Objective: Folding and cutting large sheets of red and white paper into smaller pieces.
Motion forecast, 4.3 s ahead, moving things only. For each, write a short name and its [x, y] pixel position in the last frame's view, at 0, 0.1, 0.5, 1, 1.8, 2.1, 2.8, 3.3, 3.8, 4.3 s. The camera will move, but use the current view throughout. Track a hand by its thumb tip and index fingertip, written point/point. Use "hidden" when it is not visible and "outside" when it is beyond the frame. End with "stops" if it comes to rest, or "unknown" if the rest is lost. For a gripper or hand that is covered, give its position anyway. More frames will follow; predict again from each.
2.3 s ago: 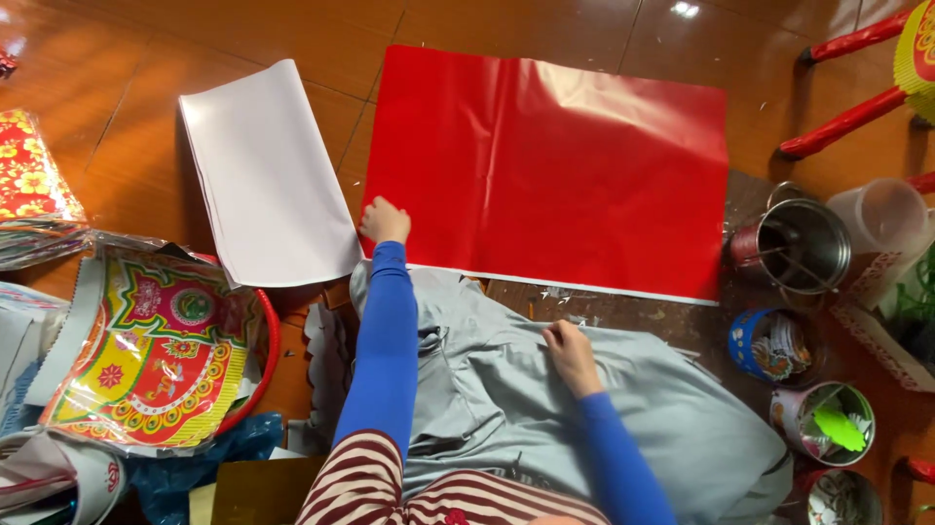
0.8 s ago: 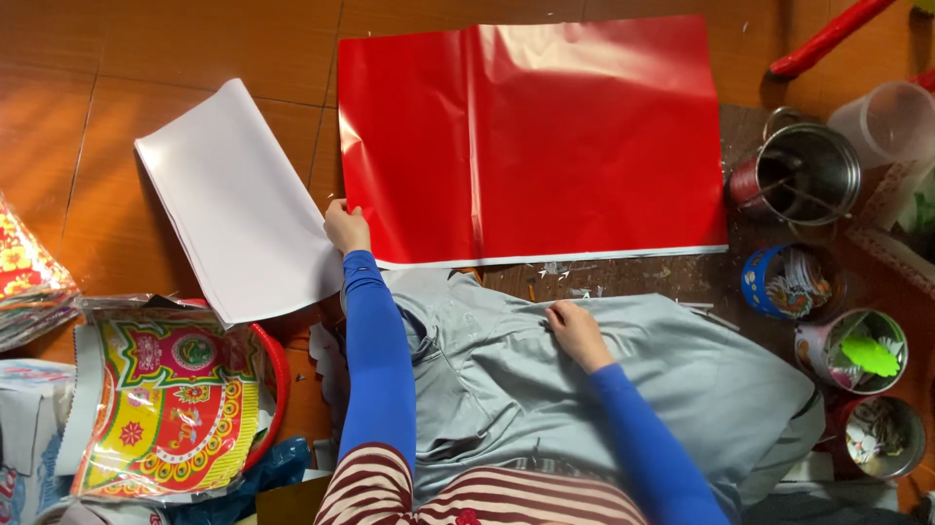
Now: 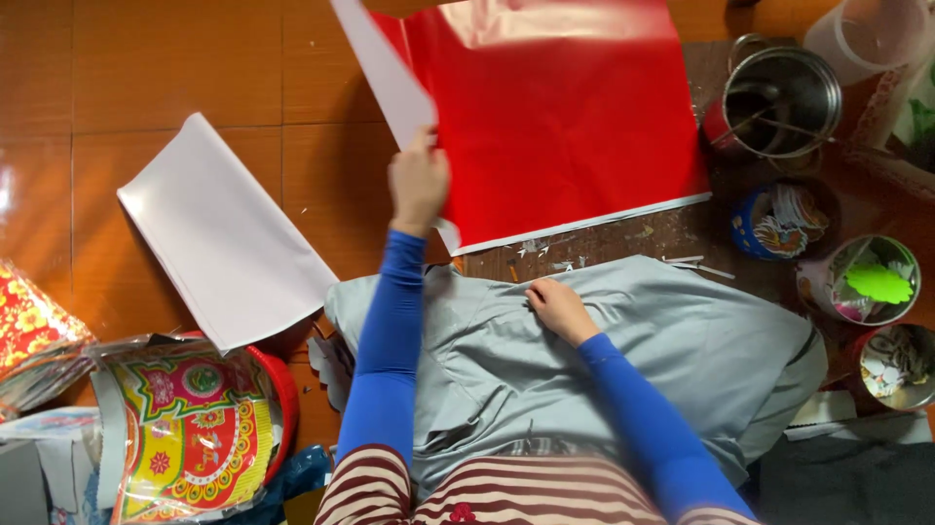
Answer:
large glossy red paper with white back: [533, 117] [549, 112] [566, 110] [559, 113] [543, 132] [540, 143] [538, 159] [493, 172] [491, 170] [562, 139]
left hand: [437, 150]/[434, 125] [490, 154]/[491, 124] [551, 170]/[550, 152] [440, 220]/[426, 210] [473, 231]/[468, 217] [468, 237]/[460, 217] [458, 252]/[451, 227] [463, 245]/[460, 223] [456, 237]/[447, 210] [459, 255]/[464, 220]
right hand: [527, 292]/[533, 293] [526, 291]/[531, 293] [530, 292]/[532, 292] [528, 289]/[530, 289] [525, 312]/[531, 312] [546, 288]/[541, 296] [679, 207]/[673, 190] [476, 287]/[457, 262] [467, 298]/[459, 269] [573, 225]/[570, 219]

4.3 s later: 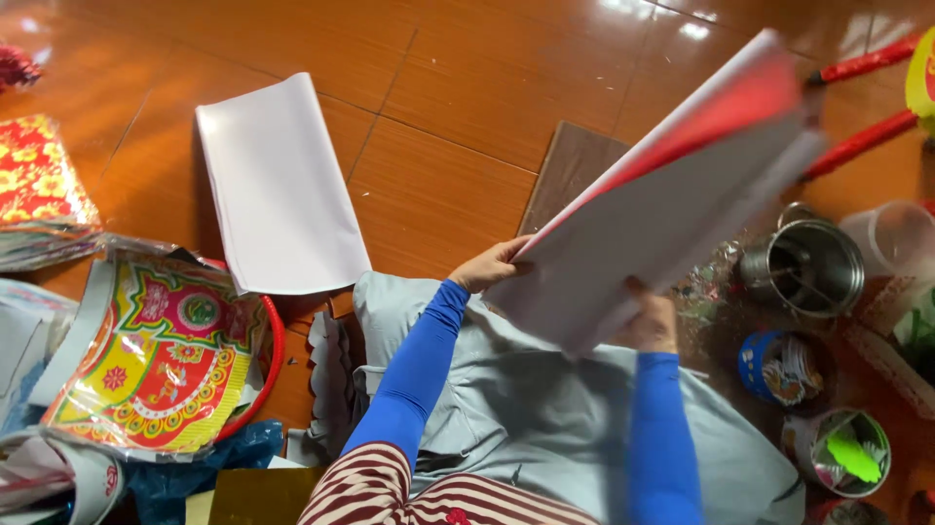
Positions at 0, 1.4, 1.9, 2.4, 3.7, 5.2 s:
large glossy red paper with white back: [665, 204] [498, 186] [188, 315] [189, 336] [132, 297] [132, 297]
folded white-backed red paper: [279, 187] [279, 187] [279, 187] [279, 187] [291, 131] [582, 238]
left hand: [533, 270]/[549, 241] [455, 225]/[456, 198] [163, 379]/[150, 361] [178, 401]/[162, 411] [267, 97]/[265, 88] [496, 243]/[490, 221]
right hand: [632, 284]/[626, 279] [609, 294]/[598, 289] [585, 288]/[577, 285] [584, 289]/[576, 286] [558, 272]/[549, 264] [608, 291]/[599, 286]

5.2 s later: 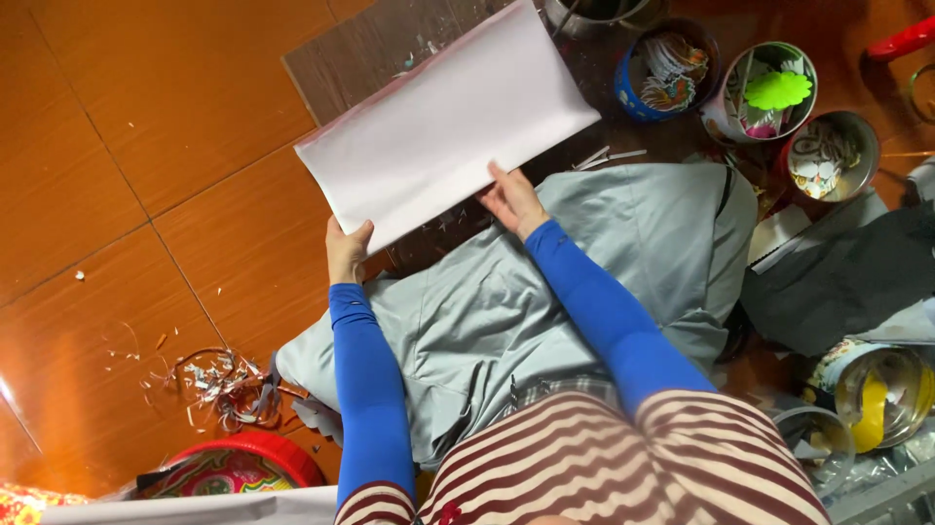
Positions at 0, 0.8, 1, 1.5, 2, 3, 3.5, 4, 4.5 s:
red-handled scissors: hidden hidden hidden hidden hidden hidden hidden [748, 243] [767, 258]
left hand: [370, 220]/[350, 205] [355, 221]/[326, 208] [406, 216]/[401, 202] [536, 242]/[542, 235] [375, 192]/[377, 190] [355, 223]/[357, 221] [359, 223]/[361, 222] [342, 236]/[339, 234] [363, 250]/[357, 245]
right hand: [495, 164]/[487, 164] [726, 183]/[736, 163] [787, 244]/[796, 233] [698, 330]/[703, 330] [783, 284]/[808, 278] [715, 288]/[717, 278] [741, 251]/[739, 246] [758, 251]/[763, 247] [747, 268]/[784, 252]

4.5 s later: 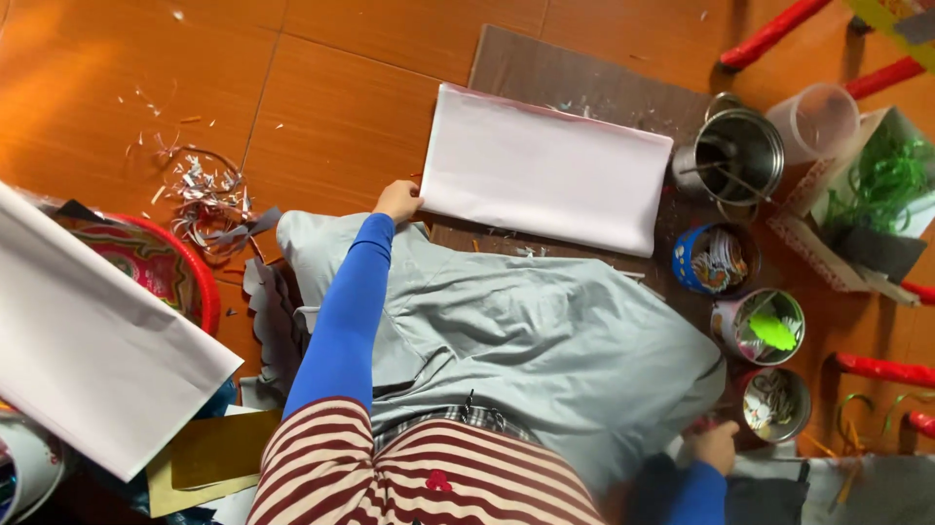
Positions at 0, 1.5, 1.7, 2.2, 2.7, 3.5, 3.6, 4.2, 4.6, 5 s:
red-handled scissors: [707, 426] [630, 162] [634, 182] stops
black-handled pinking shears: hidden hidden hidden hidden hidden [808, 423] [741, 390] [492, 227] [487, 205] [482, 212]
left hand: [424, 198]/[419, 191] [442, 164]/[441, 150] [442, 164]/[439, 152] [435, 157]/[423, 143] [426, 152]/[417, 140] [448, 178]/[438, 172] [452, 178]/[443, 174] [472, 181]/[464, 169] stops
right hand: [693, 423]/[727, 428] [636, 189]/[644, 173] [688, 233]/[703, 222] [628, 386]/[630, 380] [637, 406]/[636, 402] [795, 452]/[778, 441] [754, 381]/[724, 369] [493, 216]/[477, 237] [484, 193]/[471, 216] [470, 210]/[469, 225]

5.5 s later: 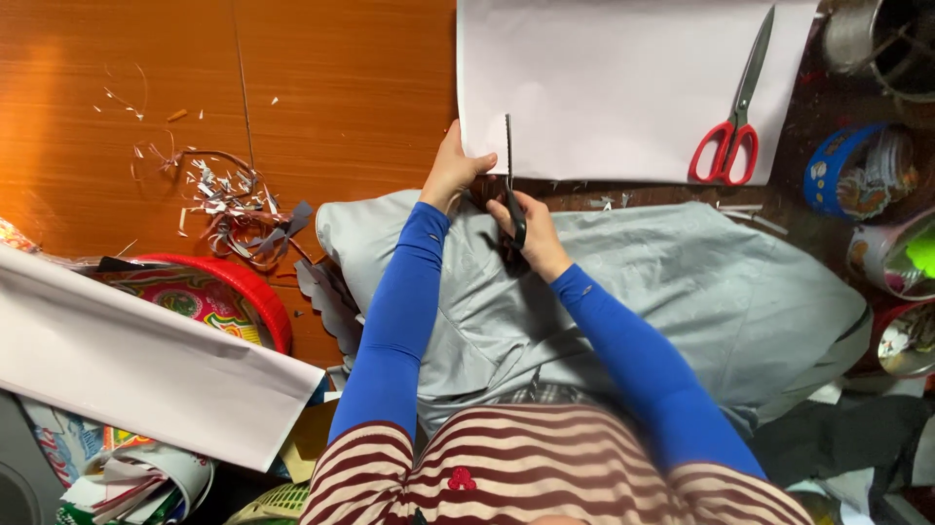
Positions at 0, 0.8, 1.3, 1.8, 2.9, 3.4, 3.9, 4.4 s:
folded white-backed red paper: [625, 85] [632, 105] [629, 100] [628, 102] [642, 112] [634, 109] stops
black-handled pinking shears: [511, 195] [514, 178] [513, 134] [513, 101] [581, 243] [553, 255] [540, 237] [537, 229]
white paper strip with zigzag edge: hidden hidden hidden hidden [385, 101] [366, 100] stops
left hand: [496, 156]/[483, 124] [495, 161]/[480, 114] [488, 164]/[482, 116] [495, 162]/[482, 114] [408, 141]/[353, 114] [486, 144]/[470, 136] [504, 152]/[493, 151] [514, 169]/[497, 141]
right hand: [490, 205]/[493, 208] [496, 188]/[502, 195] [489, 149]/[493, 146] [486, 114]/[515, 70] [573, 260]/[580, 211] [547, 260]/[546, 230] [535, 244]/[537, 215] [528, 238]/[533, 210]

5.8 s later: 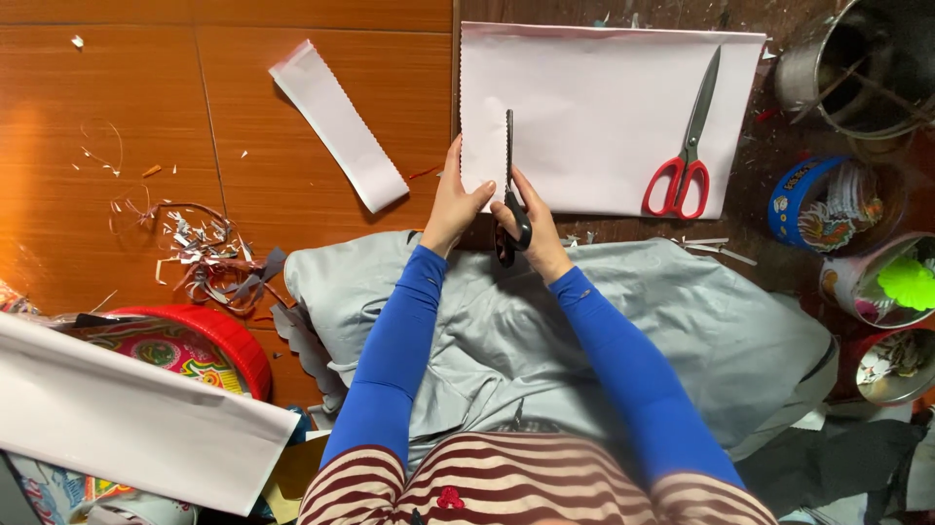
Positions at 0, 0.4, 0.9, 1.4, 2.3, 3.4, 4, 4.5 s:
folded white-backed red paper: [606, 122] [603, 119] [601, 120] [612, 122] [603, 191] [607, 178] stops
black-handled pinking shears: [508, 195] [510, 160] [511, 131] [513, 103] [592, 298] [531, 325] [521, 293] [527, 263]
white paper strip with zigzag edge: hidden hidden hidden [486, 114] [344, 168] stops
left hand: [493, 184]/[468, 132] [489, 185]/[466, 130] [494, 185]/[465, 131] [495, 185]/[465, 132] [439, 184]/[422, 159] [507, 215]/[491, 173] [507, 222]/[494, 181] [517, 222]/[501, 182]
right hand: [492, 204]/[510, 160] [489, 174]/[510, 133] [488, 142]/[511, 104] [486, 116]/[514, 74] [575, 319]/[596, 273] [538, 332]/[535, 293] [506, 305]/[517, 260] [511, 269]/[524, 232]

